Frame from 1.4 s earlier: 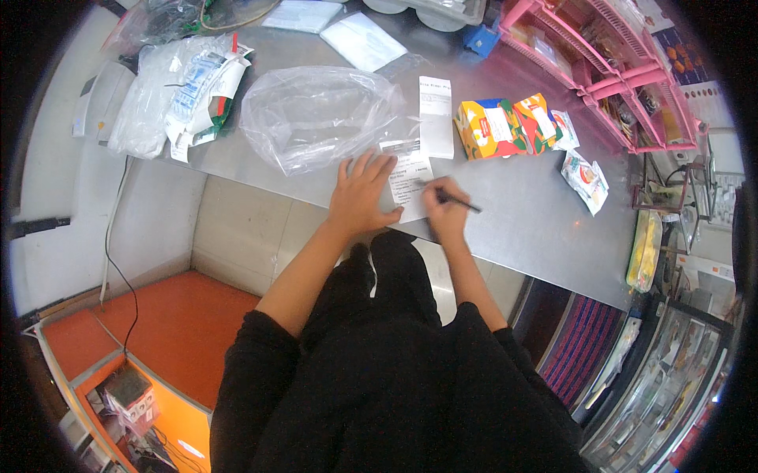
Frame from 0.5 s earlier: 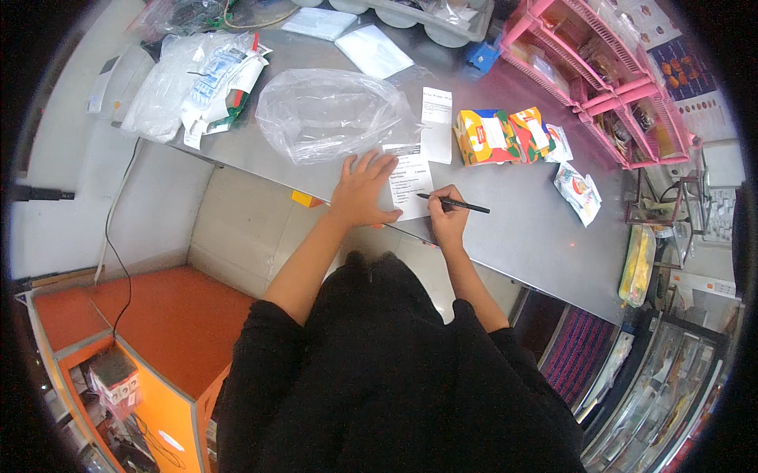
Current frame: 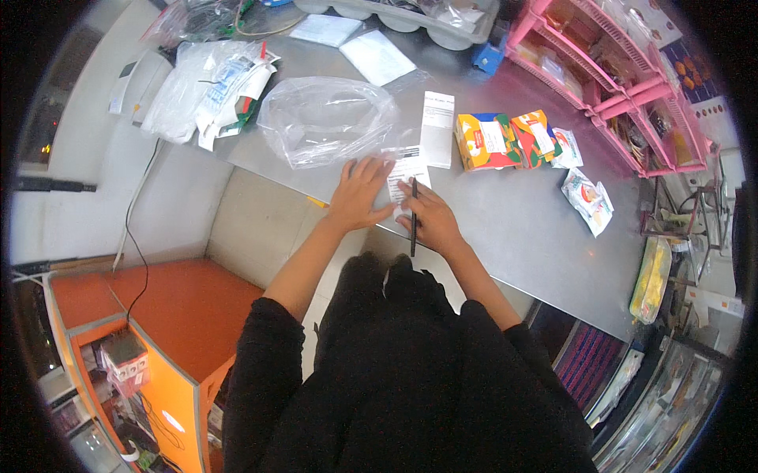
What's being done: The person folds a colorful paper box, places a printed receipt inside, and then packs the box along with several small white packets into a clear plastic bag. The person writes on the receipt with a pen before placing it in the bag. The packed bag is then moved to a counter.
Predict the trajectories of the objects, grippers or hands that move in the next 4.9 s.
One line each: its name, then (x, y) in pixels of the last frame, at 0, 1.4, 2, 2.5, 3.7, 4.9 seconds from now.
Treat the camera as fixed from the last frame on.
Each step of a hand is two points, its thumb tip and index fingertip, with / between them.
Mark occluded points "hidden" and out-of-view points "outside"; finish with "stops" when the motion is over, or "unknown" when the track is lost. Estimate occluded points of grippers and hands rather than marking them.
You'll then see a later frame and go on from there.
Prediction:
black pen: (413, 216) (308, 87) (304, 74) stops
printed receipt with black header: (407, 177) (227, 86) (216, 80) stops
large clear plastic bag: (328, 121) (328, 121) (328, 121) (328, 121) (328, 121) (363, 134)
small clear plastic pouch: hidden hidden outside (361, 10) (297, 8) (344, 128)
left hand: (389, 204)/(385, 165) (211, 102)/(197, 96) (292, 43)/(270, 17) (347, 17)/(350, 12) (302, 17)/(291, 0) (306, 143)/(302, 105)
right hand: (413, 207)/(407, 194) (313, 71)/(307, 63) (430, 1)/(437, 0) (463, 32)/(464, 34) (466, 12)/(469, 16) (363, 122)/(365, 111)

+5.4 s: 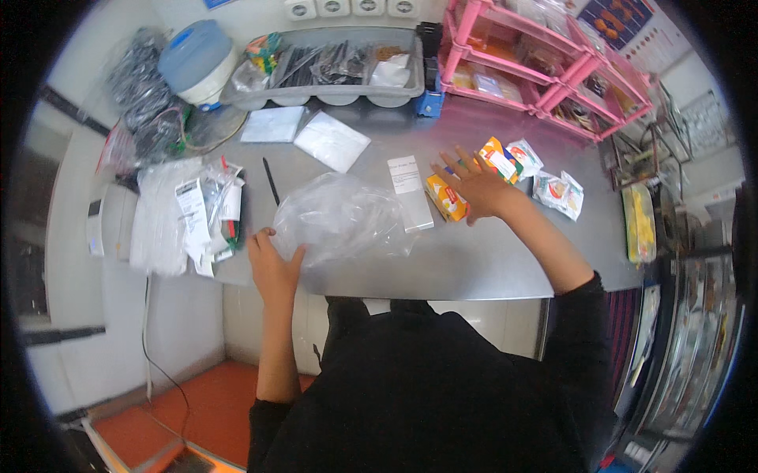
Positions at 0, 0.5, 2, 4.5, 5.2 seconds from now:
large clear plastic bag: (341, 220) (321, 225) (304, 230) (293, 231) (357, 218)
colorful paper box: (450, 194) (373, 206) (329, 232) (304, 231) (304, 231)
left hand: (291, 248)/(273, 236) (287, 243)/(278, 240) (249, 252)/(244, 242) (193, 212)/(232, 184) (295, 216)/(305, 200)
right hand: (463, 204)/(429, 169) (408, 229)/(360, 159) (333, 251)/(319, 211) (433, 195)/(425, 176) (404, 216)/(405, 205)

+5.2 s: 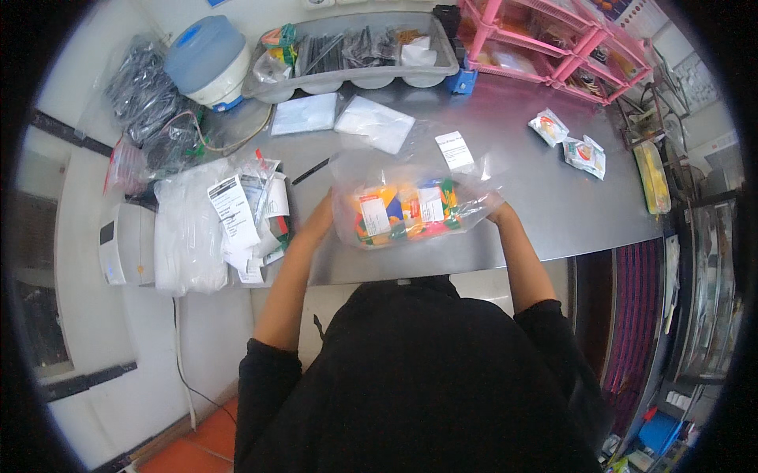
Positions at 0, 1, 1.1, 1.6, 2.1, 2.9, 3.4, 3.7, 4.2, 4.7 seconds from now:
large clear plastic bag: (412, 199) (400, 208) (408, 222) (388, 205) (421, 204) (387, 207) (374, 203) (416, 193) (417, 209) (417, 201)
left hand: (351, 203)/(354, 187) (345, 171)/(382, 153) (373, 160)/(401, 146) (399, 128)/(414, 143) (444, 207)/(452, 159) (308, 161)/(308, 145) (257, 182)/(266, 165) (279, 181)/(279, 143) (344, 203)/(313, 148) (357, 215)/(318, 159)
right hand: (454, 192)/(449, 182) (563, 145)/(536, 126) (524, 165)/(485, 148) (370, 208)/(367, 200) (527, 166)/(506, 146) (441, 182)/(433, 179) (409, 218)/(406, 210) (524, 164)/(525, 160) (451, 207)/(429, 190) (390, 226)/(373, 200)

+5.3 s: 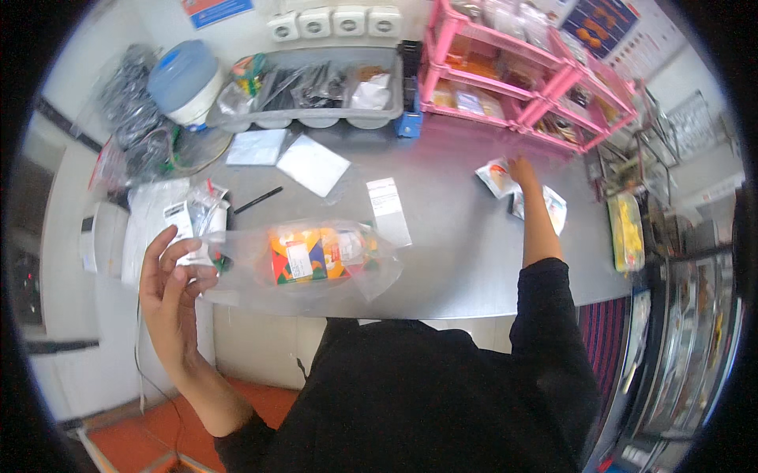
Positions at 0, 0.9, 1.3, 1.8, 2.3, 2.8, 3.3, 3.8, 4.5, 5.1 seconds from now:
long white receipt: (388, 212) (388, 212) (388, 212) (388, 212) (388, 212) (388, 212) (388, 212) (388, 212) (388, 212) (413, 210)
white shrimp cracker packet: (497, 177) (349, 253) (347, 252) (347, 252) hidden hidden hidden hidden hidden hidden
white shrimp cracker packet: (545, 208) (545, 208) (545, 208) (508, 195) (341, 257) (342, 255) (343, 253) (343, 253) hidden hidden
white shrimp cracker packet: hidden hidden hidden (545, 213) (545, 213) (545, 213) (545, 213) (415, 200) (338, 250) (338, 250)
left hand: (185, 265)/(174, 227) (194, 298)/(197, 232) (181, 291)/(172, 234) (185, 293)/(171, 243) (193, 312)/(194, 240) (192, 309)/(198, 233) (176, 301)/(168, 243) (187, 304)/(179, 244) (182, 329)/(199, 254) (406, 371)/(393, 307)
right hand: (500, 158)/(512, 152) (352, 253)/(339, 230) (436, 217)/(417, 206) (509, 200)/(509, 176) (352, 248)/(336, 219) (330, 274)/(325, 251) (532, 170)/(541, 167) (422, 246)/(412, 164) (381, 192)/(406, 190) (410, 211)/(413, 190)

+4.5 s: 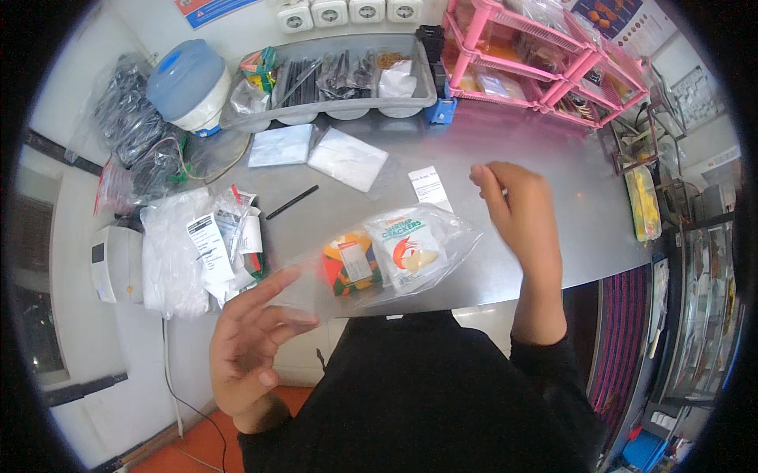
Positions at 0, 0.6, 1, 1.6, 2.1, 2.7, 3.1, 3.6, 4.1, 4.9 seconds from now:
long white receipt: (431, 193) (454, 198) (525, 216) (519, 243) (504, 304) (357, 415) (475, 205) (456, 167) (456, 146) (454, 149)
white napkin pack in clear wrap: (348, 158) (348, 158) (348, 158) (348, 158) (348, 158) (348, 158) (348, 158) (348, 158) (361, 169) (291, 146)
left hand: (276, 374)/(266, 277) (498, 360)/(486, 301) (516, 230)/(510, 223) (512, 242)/(513, 227) (491, 322)/(489, 310) (373, 430)/(335, 418) (481, 287)/(462, 263) (291, 185)/(288, 164) (335, 182)/(366, 147) (189, 205)/(173, 182)
right hand: (451, 185)/(467, 180) (455, 199)/(454, 177) (536, 226)/(542, 198) (525, 229)/(520, 214) (504, 165)/(495, 159) (388, 207)/(375, 205) (472, 186)/(454, 170) (456, 163)/(450, 150) (478, 154)/(472, 136) (491, 172)/(496, 158)

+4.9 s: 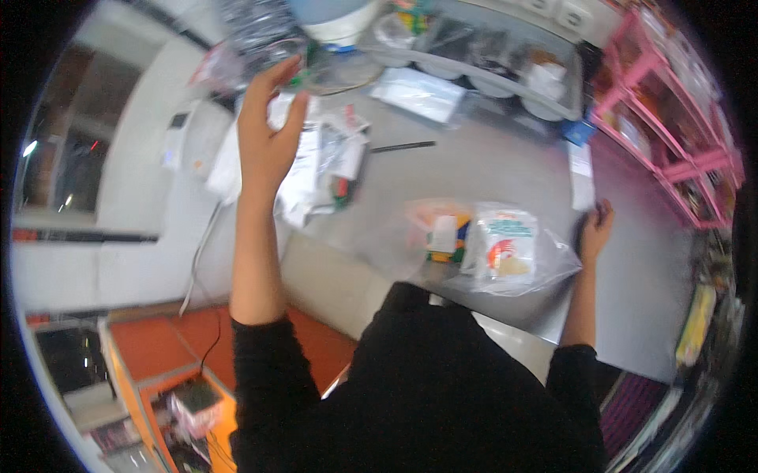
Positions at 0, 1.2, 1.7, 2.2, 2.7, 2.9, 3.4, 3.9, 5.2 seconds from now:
white napkin pack in clear wrap: (420, 95) (420, 95) (420, 95) (425, 94) (424, 86) (396, 92) (396, 92) hidden hidden
left hand: (302, 100)/(293, 72) (354, 264)/(359, 239) (355, 266)/(365, 239) (353, 266)/(367, 245) (353, 267)/(362, 245) (338, 280)/(335, 259) (373, 399)/(370, 397) (418, 454)/(418, 451) outside
right hand: (593, 210)/(602, 200) (565, 285)/(580, 282) (549, 290)/(557, 292) (420, 105)/(424, 79) (412, 93)/(416, 68) (308, 115)/(297, 90) (348, 422)/(344, 427) (391, 430)/(389, 426) outside/(221, 471)

